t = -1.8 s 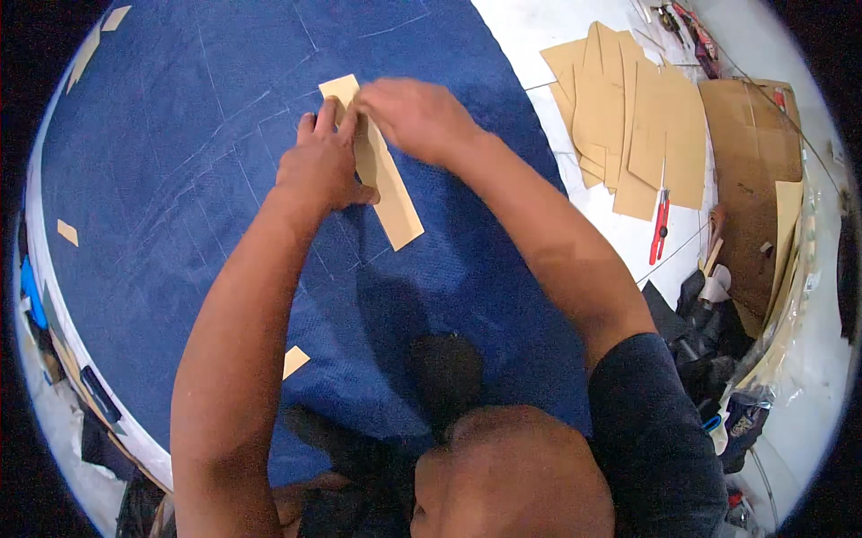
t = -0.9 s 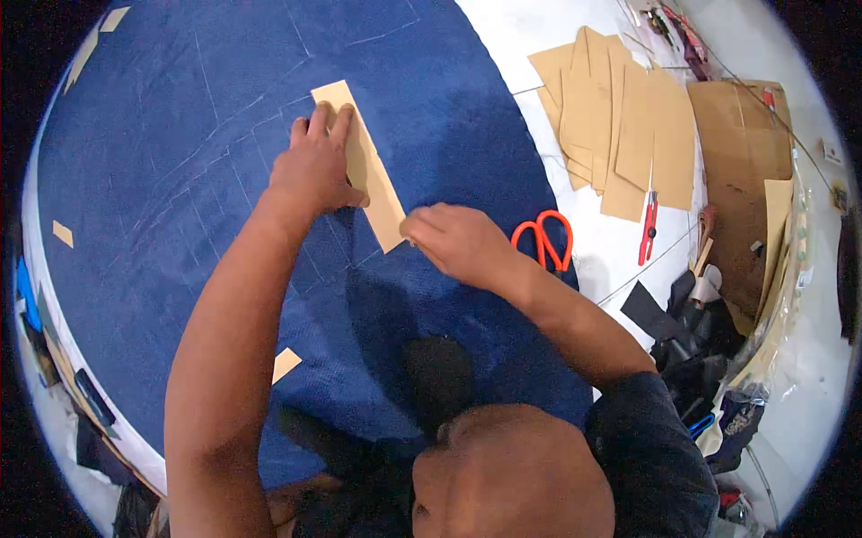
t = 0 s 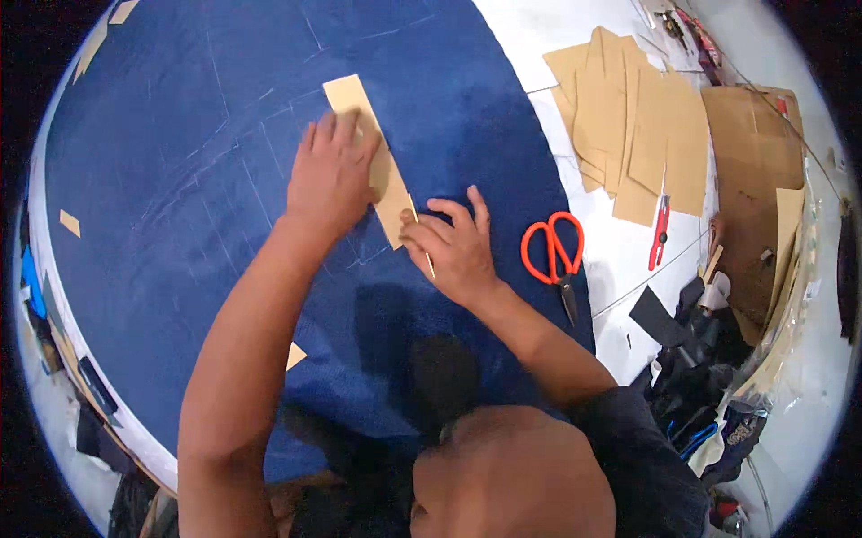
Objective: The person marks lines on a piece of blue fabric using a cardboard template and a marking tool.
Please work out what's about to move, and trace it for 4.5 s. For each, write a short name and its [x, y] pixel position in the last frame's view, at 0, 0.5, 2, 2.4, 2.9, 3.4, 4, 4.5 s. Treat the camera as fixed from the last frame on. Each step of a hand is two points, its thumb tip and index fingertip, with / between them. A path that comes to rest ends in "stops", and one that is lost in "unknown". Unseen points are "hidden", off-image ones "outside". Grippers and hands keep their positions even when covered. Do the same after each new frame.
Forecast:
long cardboard strip template: [376, 160] [375, 162] [377, 162] [377, 162] [377, 161] [378, 161] [389, 150] [411, 147]
thin yellow marking stick: [423, 238] [428, 240] [426, 251] [442, 235] [450, 230] [442, 236] [447, 211] [468, 206]
left hand: [367, 192]/[370, 128] [384, 227]/[374, 143] [384, 223]/[375, 143] [384, 224]/[375, 147] [383, 225]/[374, 145] [382, 226]/[373, 144] [400, 209]/[387, 137] [404, 159]/[387, 105]
right hand: [409, 244]/[406, 227] [414, 243]/[411, 224] [411, 252]/[412, 244] [430, 237]/[431, 226] [438, 230]/[440, 222] [434, 235]/[435, 225] [430, 227]/[429, 206] [445, 218]/[447, 202]

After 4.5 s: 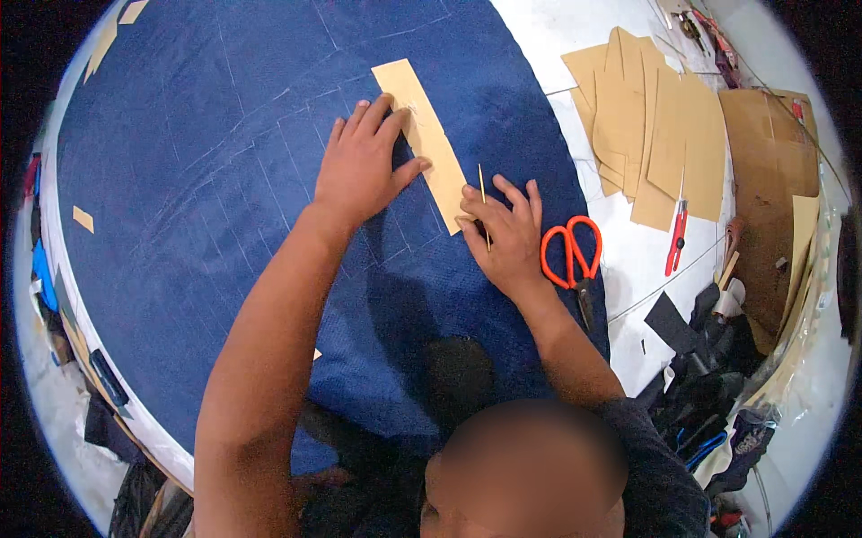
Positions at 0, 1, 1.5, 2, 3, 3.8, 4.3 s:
thin yellow marking stick: [485, 206] [482, 206] [480, 207] [481, 206] [481, 208] [395, 59] [389, 59]
left hand: [421, 157]/[403, 102] [416, 160]/[397, 99] [417, 161]/[397, 98] [422, 170]/[398, 98] [422, 176]/[397, 99] [426, 184]/[401, 92] [423, 186]/[400, 88]
right hand: [462, 217]/[464, 201] [457, 221]/[461, 199] [457, 221]/[460, 201] [457, 220]/[461, 200] [457, 221]/[460, 200] [387, 59]/[384, 51] [379, 56]/[376, 52]

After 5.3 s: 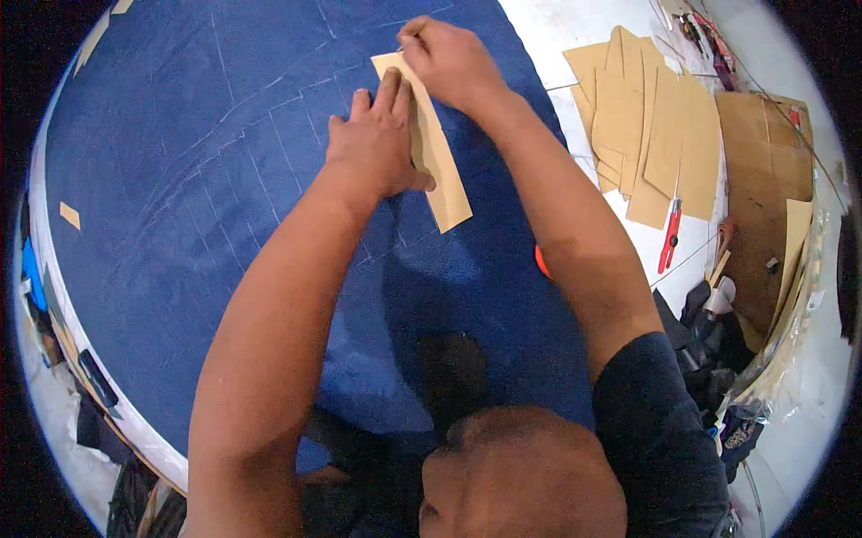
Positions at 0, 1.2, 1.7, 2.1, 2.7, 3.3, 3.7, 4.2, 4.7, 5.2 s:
thin yellow marking stick: [411, 40] hidden hidden hidden hidden [465, 219] [472, 218] [463, 236] [457, 237] [476, 239]
left hand: [419, 183]/[403, 78] [413, 180]/[404, 77] [416, 180]/[407, 74] [419, 181]/[410, 73] [412, 179]/[405, 74] [421, 192]/[428, 120] [429, 209]/[430, 129] stops
right hand: [397, 33]/[396, 28] [424, 90]/[423, 79] [449, 151]/[445, 139] [468, 203]/[463, 189] [479, 216]/[476, 201] [452, 219]/[451, 207] [459, 220]/[458, 204] [457, 243]/[453, 231] [450, 241]/[449, 230] [463, 237]/[463, 228]

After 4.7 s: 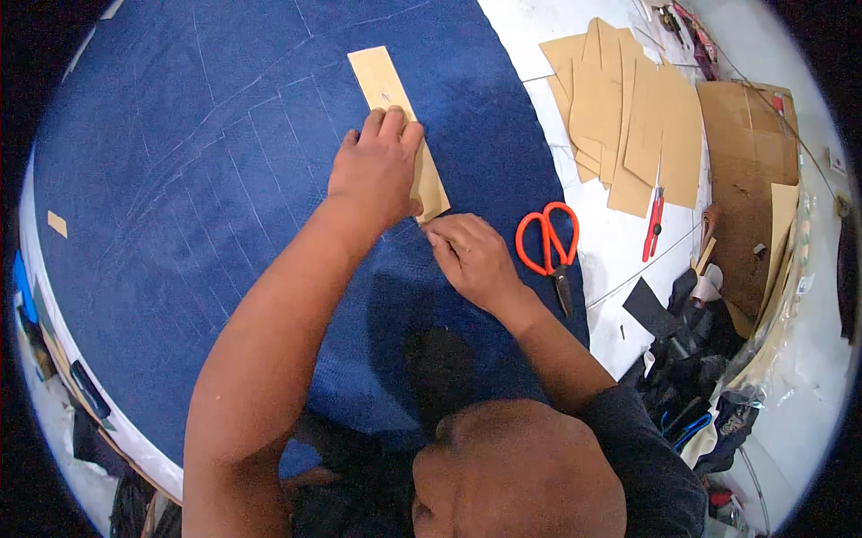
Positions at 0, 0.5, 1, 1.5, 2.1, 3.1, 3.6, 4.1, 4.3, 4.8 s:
long cardboard strip template: [403, 132] [404, 133] [403, 134] [405, 133] [401, 133] [442, 121] [435, 119] [439, 119] [427, 125] [427, 125]
thin yellow marking stick: [438, 231] [457, 232] [452, 232] [474, 209] [463, 212] [479, 187] [475, 186] [502, 206] [447, 295] [456, 316]
left hand: [411, 205]/[411, 124] [415, 204]/[413, 123] [417, 203]/[410, 124] [419, 204]/[412, 123] [429, 199]/[409, 123] [436, 139]/[417, 78] [423, 132]/[408, 79] [179, 348]/[172, 338] [178, 377]/[170, 371] [171, 365]/[156, 367]
right hand: [431, 235]/[429, 224] [443, 231]/[443, 222] [437, 230]/[437, 221] [464, 205]/[465, 199] [457, 211]/[457, 202] [464, 188]/[461, 165] [461, 187]/[458, 164] [477, 205]/[472, 175] [435, 296]/[419, 284] [438, 317]/[436, 306]

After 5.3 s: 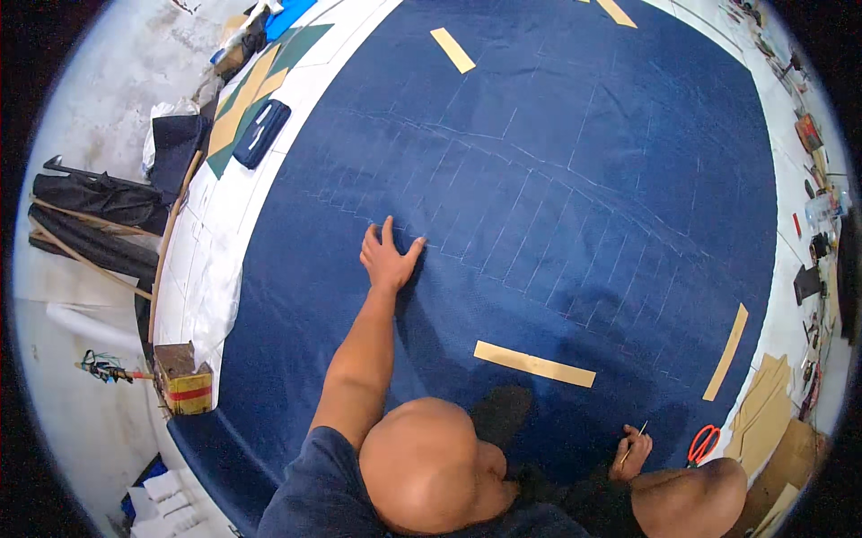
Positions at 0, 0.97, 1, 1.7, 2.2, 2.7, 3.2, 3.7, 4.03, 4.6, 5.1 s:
thin yellow marking stick: [633, 443] [628, 441] [628, 442] [628, 442] [628, 441] [626, 442] [623, 441] [621, 441] stops
left hand: [418, 238]/[383, 216] [441, 242]/[416, 217] [443, 243]/[419, 217] [467, 266]/[453, 232] [481, 275]/[472, 239] [498, 284]/[491, 246] [514, 302]/[513, 261] [522, 316]/[526, 277] [536, 324]/[545, 285] [552, 335]/[564, 300] [563, 343]/[581, 309]
right hand: [622, 436]/[626, 430] [620, 439]/[622, 435] [620, 438]/[622, 434] [619, 437]/[621, 435] [619, 436]/[620, 436] [616, 436]/[620, 434] [614, 437]/[618, 435] [610, 437]/[614, 434] [608, 436]/[612, 434] stops

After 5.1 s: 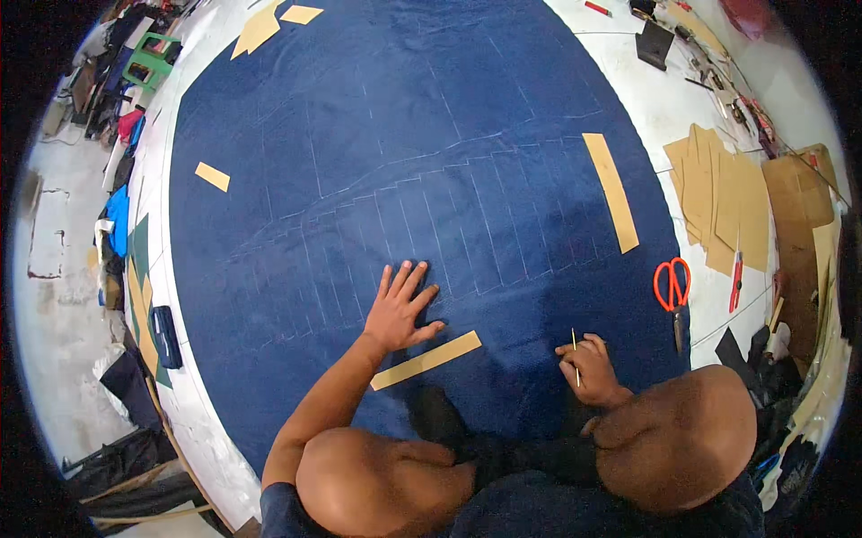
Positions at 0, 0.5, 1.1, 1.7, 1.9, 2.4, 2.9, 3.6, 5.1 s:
thin yellow marking stick: [575, 356] [573, 361] [568, 366] [564, 367] [562, 367] [555, 368] [548, 369] [562, 363] [627, 260]
left hand: [441, 322]/[433, 283] [460, 321]/[456, 280] [481, 316]/[480, 273] [492, 306]/[501, 257] [509, 301]/[521, 250] [532, 290]/[545, 245] unknown
right hand: [560, 362]/[562, 354] [558, 369]/[560, 362] [555, 374]/[556, 366] [553, 373]/[552, 365] [551, 375]/[550, 365] [543, 376]/[544, 363] [536, 376]/[540, 364] [550, 366]/[550, 355] [613, 257]/[617, 246]

